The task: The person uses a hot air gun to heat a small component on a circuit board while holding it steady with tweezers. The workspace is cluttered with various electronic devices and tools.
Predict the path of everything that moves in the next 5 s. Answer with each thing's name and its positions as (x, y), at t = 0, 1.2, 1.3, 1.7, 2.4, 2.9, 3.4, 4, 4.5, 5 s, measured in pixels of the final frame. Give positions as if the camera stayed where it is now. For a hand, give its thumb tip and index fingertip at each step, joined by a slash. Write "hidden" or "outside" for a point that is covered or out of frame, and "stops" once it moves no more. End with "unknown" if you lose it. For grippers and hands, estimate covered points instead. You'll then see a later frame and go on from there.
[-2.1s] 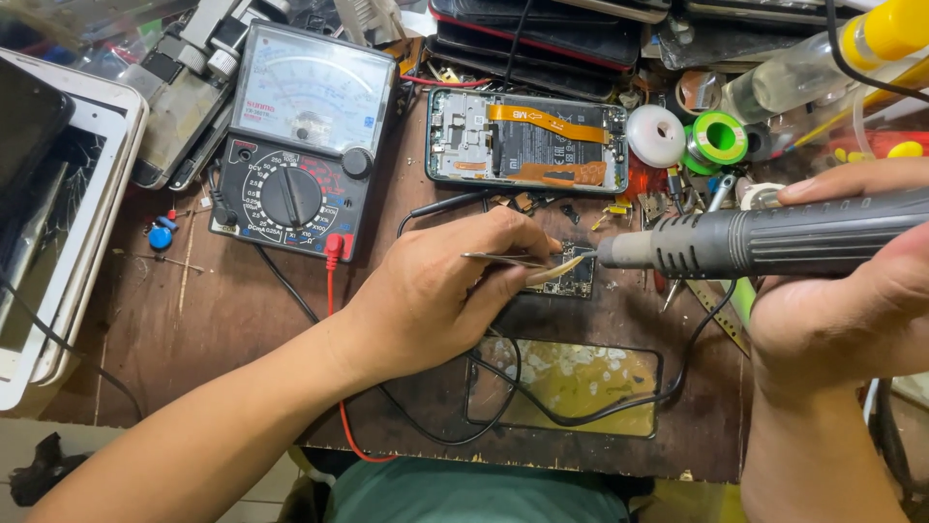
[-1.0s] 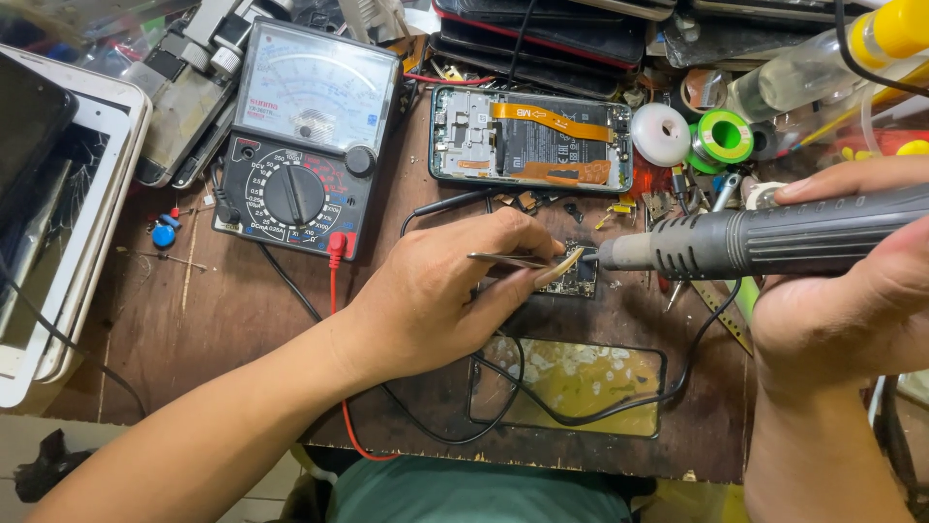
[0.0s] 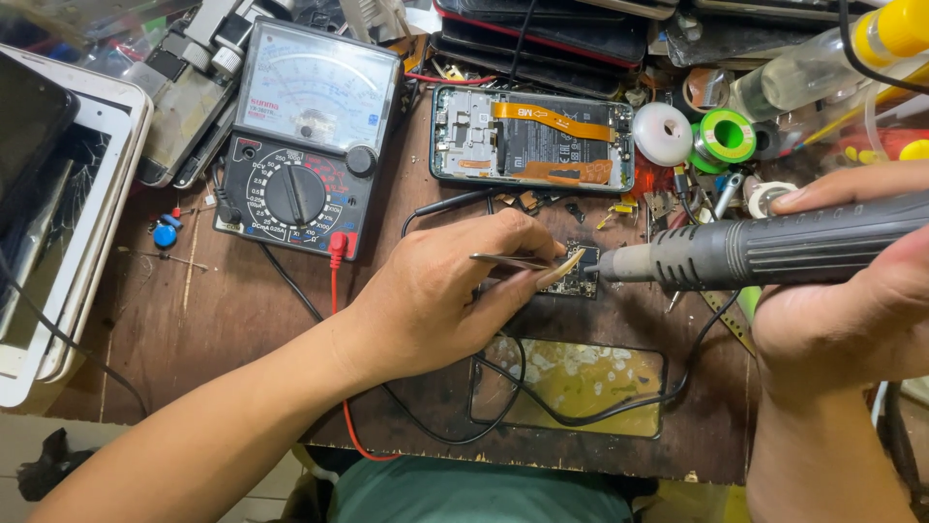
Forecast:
gray hot air gun: (794, 247) (792, 249) (793, 247) (793, 240) (805, 240) (792, 244) (809, 245) (796, 242) (797, 250) (830, 244)
right hand: outside/(799, 226) outside/(807, 231) outside/(807, 223) outside/(808, 217) outside/(826, 221) outside/(807, 224) outside/(827, 225) outside/(812, 223) outside/(816, 232) outside/(832, 231)

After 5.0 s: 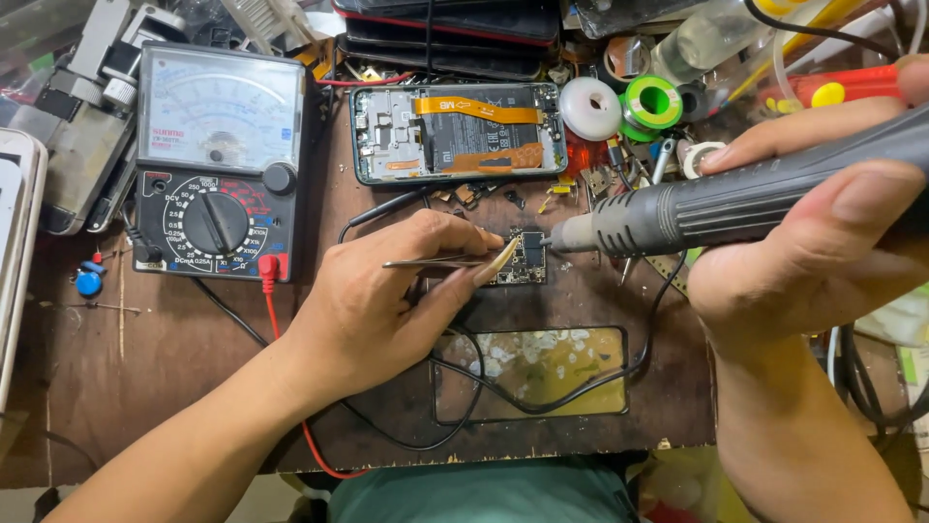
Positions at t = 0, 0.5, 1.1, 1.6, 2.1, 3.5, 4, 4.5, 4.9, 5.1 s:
gray hot air gun: (737, 203) (738, 199) (752, 207) (762, 209) (756, 215) (754, 214) (765, 216) (760, 213) (770, 214) (767, 215)
right hand: (874, 159)/(745, 188) (901, 177)/(768, 169) (915, 177)/(758, 191) (898, 215)/(792, 196) (892, 242)/(773, 198) (906, 212)/(770, 203) outside/(776, 205) (923, 197)/(772, 206) outside/(783, 205) (924, 195)/(774, 208)

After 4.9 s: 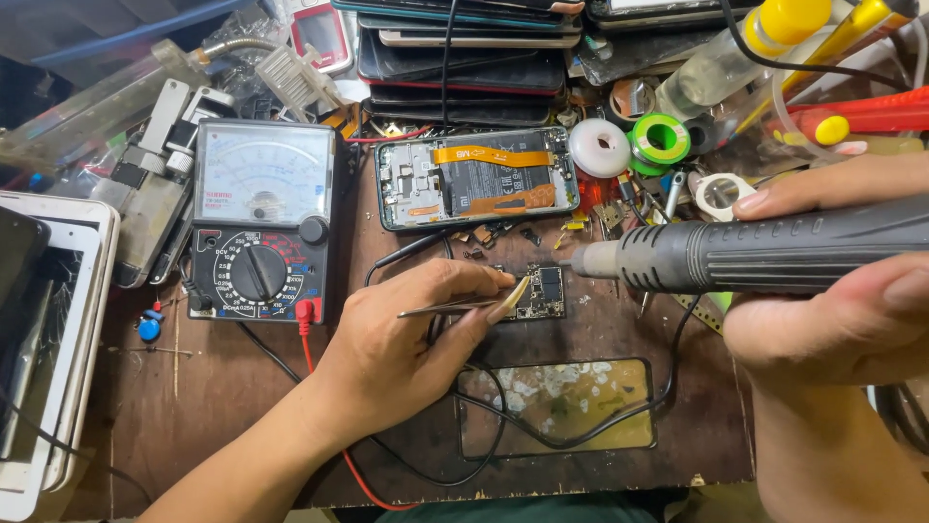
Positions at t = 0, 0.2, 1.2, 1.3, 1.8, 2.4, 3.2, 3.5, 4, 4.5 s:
gray hot air gun: (766, 254) (764, 255) (750, 264) (753, 264) (761, 270) (762, 263) (768, 263) (763, 263) (756, 263) (756, 270)
left hand: (490, 308)/(500, 286) (495, 311)/(500, 290) (492, 309)/(500, 289) (496, 312)/(504, 288) (501, 309)/(506, 285) (502, 312)/(513, 288) stops
right hand: (920, 248)/(783, 243) (906, 240)/(775, 245) (846, 252)/(762, 270) (871, 261)/(763, 270) (844, 250)/(717, 262) (852, 241)/(721, 256) (842, 247)/(721, 263) (822, 247)/(711, 255) (793, 249)/(702, 250) (801, 252)/(707, 260)

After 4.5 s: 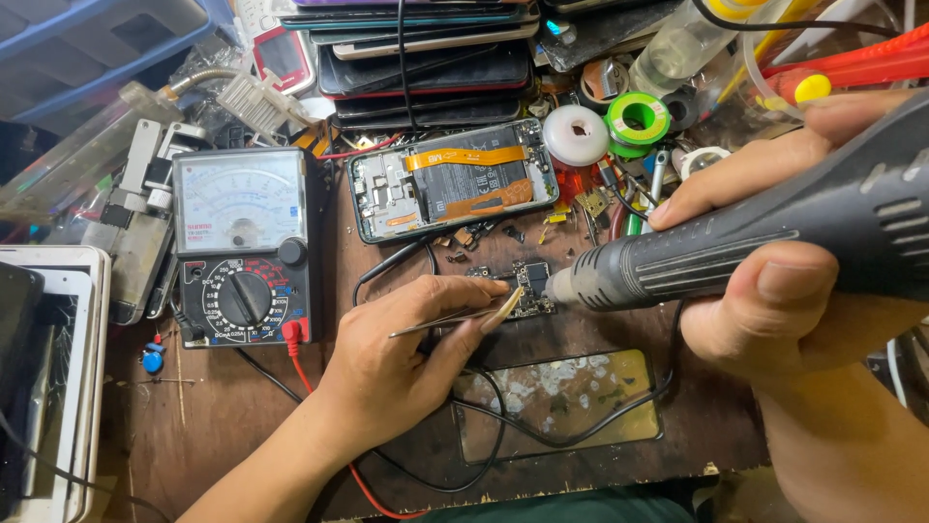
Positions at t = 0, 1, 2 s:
right hand: (761, 233)/(681, 245) (779, 223)/(707, 260) (849, 220)/(714, 229)

